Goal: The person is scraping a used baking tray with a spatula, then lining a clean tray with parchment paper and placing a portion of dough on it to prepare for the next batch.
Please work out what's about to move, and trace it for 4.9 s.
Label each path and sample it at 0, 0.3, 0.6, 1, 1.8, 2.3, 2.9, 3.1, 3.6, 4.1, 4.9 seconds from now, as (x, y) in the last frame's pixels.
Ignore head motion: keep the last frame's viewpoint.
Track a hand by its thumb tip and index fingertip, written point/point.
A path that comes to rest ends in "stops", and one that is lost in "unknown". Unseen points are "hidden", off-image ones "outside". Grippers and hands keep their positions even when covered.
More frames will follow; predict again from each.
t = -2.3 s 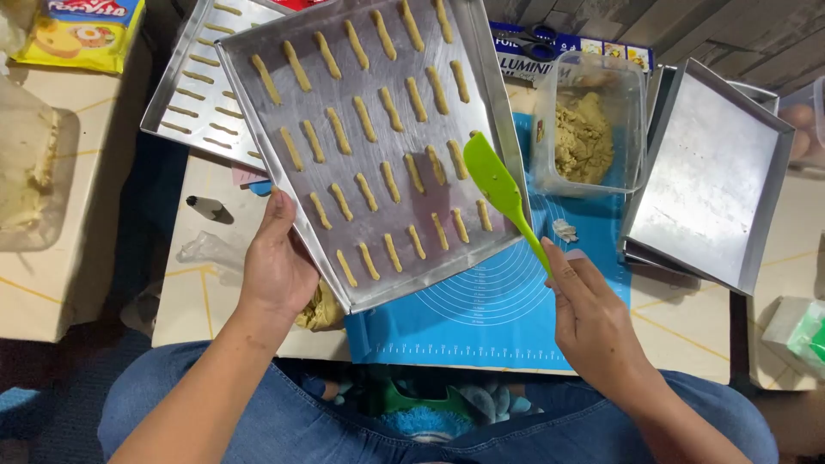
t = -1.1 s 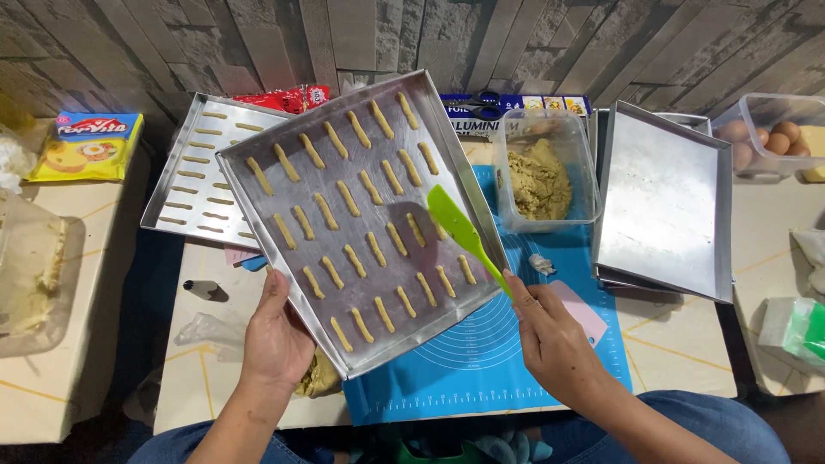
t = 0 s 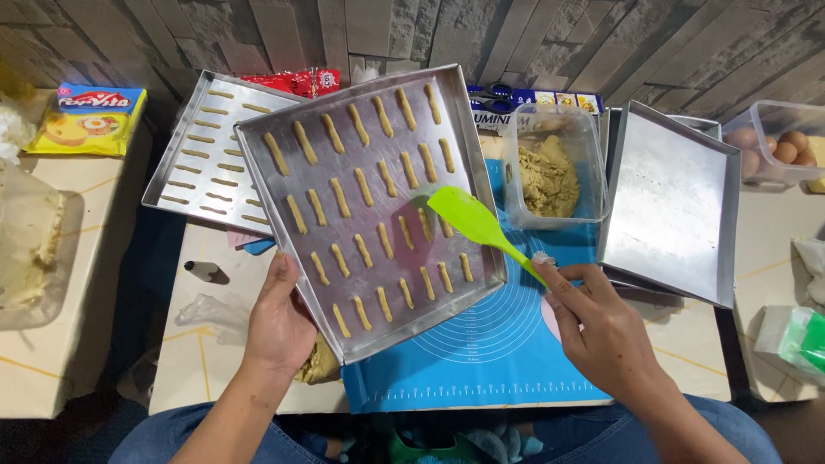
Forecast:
green silicone spatula: (503, 245) (517, 244) (509, 253) (506, 254) (470, 282) (453, 283) (449, 284) (448, 284) stops
left hand: (288, 260)/(296, 268) (285, 261)/(294, 267) (289, 262)/(307, 233) (291, 264)/(309, 231) (286, 260)/(304, 235) (291, 261)/(312, 235) (294, 262)/(315, 239) (292, 262)/(316, 238) (294, 262)/(311, 248) (291, 262)/(310, 252) (280, 259)/(303, 241)
right hand: (555, 298)/(539, 258) (575, 306)/(550, 265) (564, 312)/(539, 271) (556, 313)/(537, 272) (509, 336)/(494, 297) (490, 340)/(475, 298) (486, 340)/(470, 296) (485, 340)/(470, 296) (482, 342)/(469, 298) stops

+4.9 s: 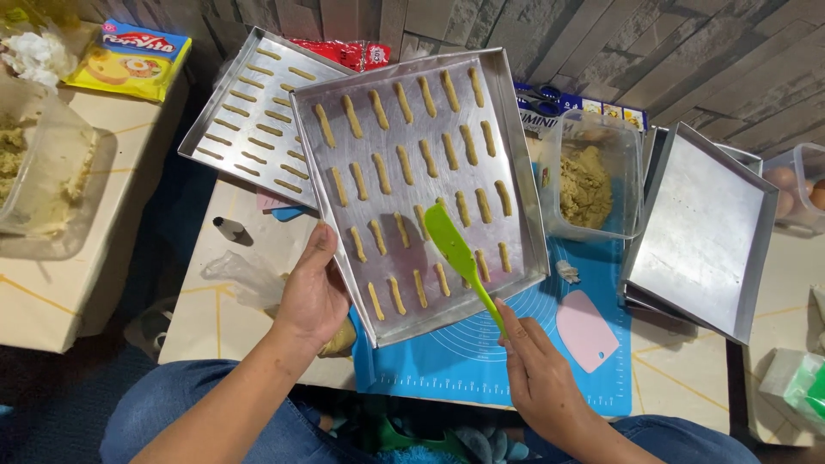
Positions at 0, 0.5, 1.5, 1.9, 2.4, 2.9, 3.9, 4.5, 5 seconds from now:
metal baking tray with dough sticks: (419, 193) (422, 193) (432, 201) (434, 204) (433, 202) (426, 197) (437, 208) stops
green silicone spatula: (476, 282) (479, 280) (479, 276) (485, 272) (480, 277) (496, 267) (462, 286) (459, 287) (456, 288)
left hand: (325, 231)/(347, 217) (327, 231)/(349, 216) (335, 234)/(357, 227) (338, 237)/(357, 231) (336, 236)/(359, 223) (332, 232)/(356, 219) (350, 243)/(362, 239) (347, 239)/(367, 231) (345, 240)/(367, 225)
right hand: (509, 349)/(500, 298) (511, 349)/(504, 300) (512, 343)/(503, 296) (513, 340)/(505, 294) (508, 340)/(500, 296) (519, 337)/(516, 288) (489, 354)/(483, 307) (487, 356)/(478, 308) (483, 355)/(476, 307)

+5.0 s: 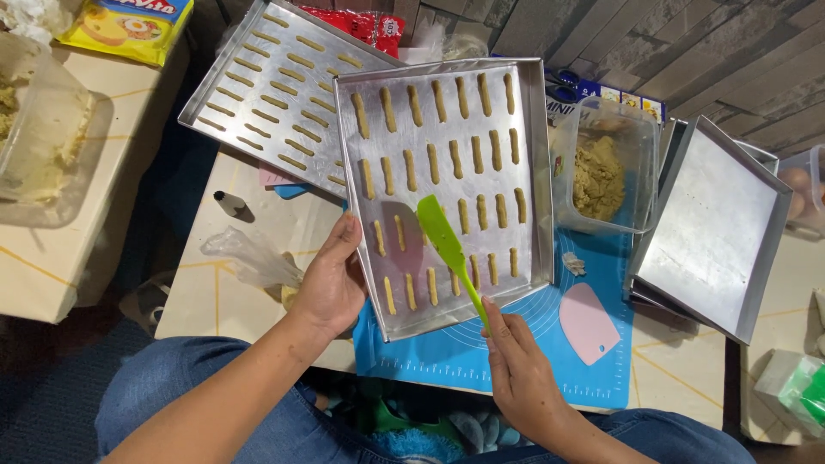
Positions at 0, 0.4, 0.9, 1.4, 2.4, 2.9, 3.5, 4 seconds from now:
metal baking tray with dough sticks: (446, 193) (443, 187) (436, 183) (430, 179) (423, 173) (429, 178) (440, 191) (439, 204)
green silicone spatula: (464, 276) (461, 278) (462, 277) (482, 270) (669, 246) (690, 292) (615, 300) (599, 300)
left hand: (353, 223)/(375, 207) (349, 221)/(369, 205) (339, 217)/(360, 200) (344, 218)/(364, 202) (326, 213)/(352, 194) (330, 208)/(354, 195) (338, 215)/(360, 211) (338, 228)/(361, 216)
right hand: (489, 344)/(484, 295) (489, 348)/(483, 300) (488, 350)/(483, 302) (499, 339)/(500, 293) (664, 298)/(697, 242) (705, 366)/(693, 341) (651, 355)/(628, 333) (637, 350)/(615, 332)

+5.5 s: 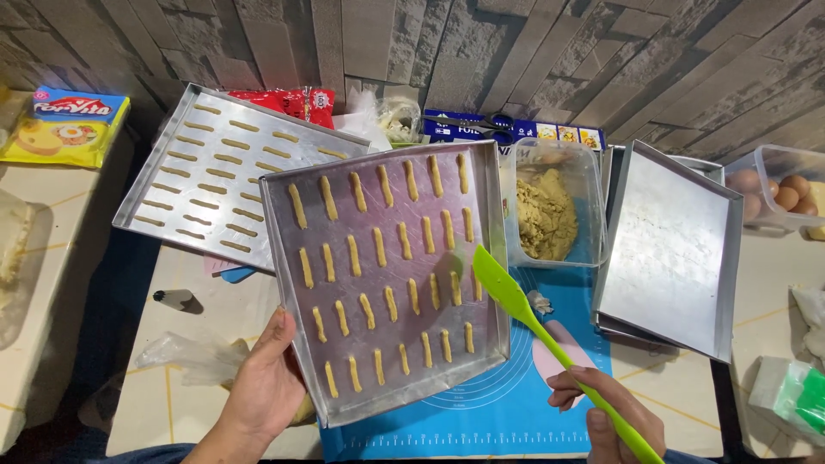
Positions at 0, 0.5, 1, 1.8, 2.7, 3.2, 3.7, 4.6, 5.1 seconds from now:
green silicone spatula: (552, 345) (556, 349) (557, 348) (561, 351) (560, 352) (565, 365) (573, 364) stops
right hand: (597, 401)/(568, 375) (598, 404)/(572, 374) (599, 412)/(579, 379) (615, 419)/(587, 387) (611, 418)/(584, 388) (623, 421)/(596, 393) (624, 421)/(600, 403) (637, 417)/(608, 393) (642, 419)/(613, 395)

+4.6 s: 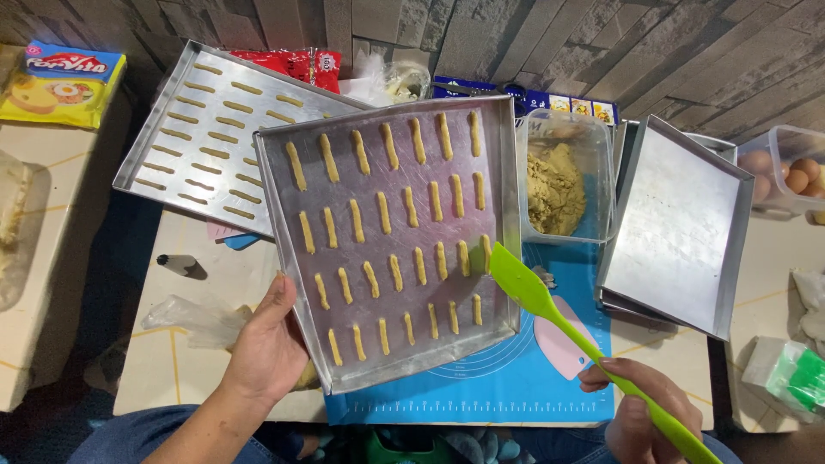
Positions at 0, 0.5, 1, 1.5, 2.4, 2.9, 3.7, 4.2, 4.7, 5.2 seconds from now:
metal baking tray with dough sticks: (392, 241) (398, 244) (403, 245) (407, 246) (406, 246) (406, 246) (403, 243) (401, 244) (406, 249) (409, 252)
green silicone spatula: (583, 342) (585, 339) (580, 335) (583, 332) (579, 333) (590, 333) (590, 339) (580, 359) (575, 362) (607, 354)
right hand: (643, 390)/(614, 366) (648, 393)/(618, 369) (638, 389)/(613, 361) (634, 382)/(612, 355) (622, 378)/(604, 351) (645, 382)/(622, 355) (645, 383)/(623, 361) (619, 396)/(615, 378) (612, 366)/(582, 381) (655, 418)/(639, 380)

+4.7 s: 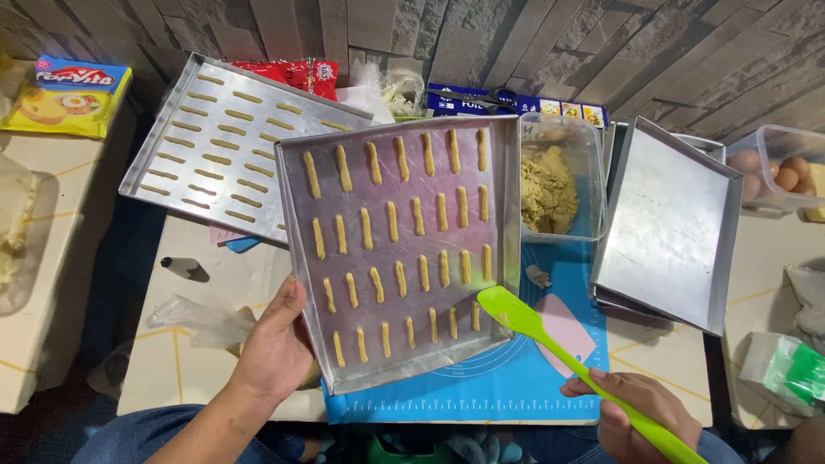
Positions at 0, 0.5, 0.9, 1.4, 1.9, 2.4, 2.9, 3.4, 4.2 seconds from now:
metal baking tray with dough sticks: (401, 250) (404, 254) (410, 259) (413, 260) (419, 269) (419, 265) (421, 268) (425, 275) (384, 231)
green silicone spatula: (571, 361) (599, 350) (584, 346) (588, 342) (586, 352) (593, 357) (583, 367) (564, 373) (612, 319)
left hand: (297, 285)/(322, 274) (299, 286)/(324, 275) (308, 292)/(331, 273) (310, 293)/(332, 275) (315, 304)/(337, 277) (315, 306)/(337, 284) (315, 308)/(337, 283) (320, 313)/(340, 285) (278, 276)/(297, 259)
right hand: (607, 364)/(578, 380) (645, 412)/(630, 375) (615, 396)/(609, 364) (623, 401)/(613, 366) (604, 404)/(603, 365) (612, 412)/(608, 374) (602, 426)/(598, 385) (581, 434)/(581, 393) (607, 377)/(612, 359)

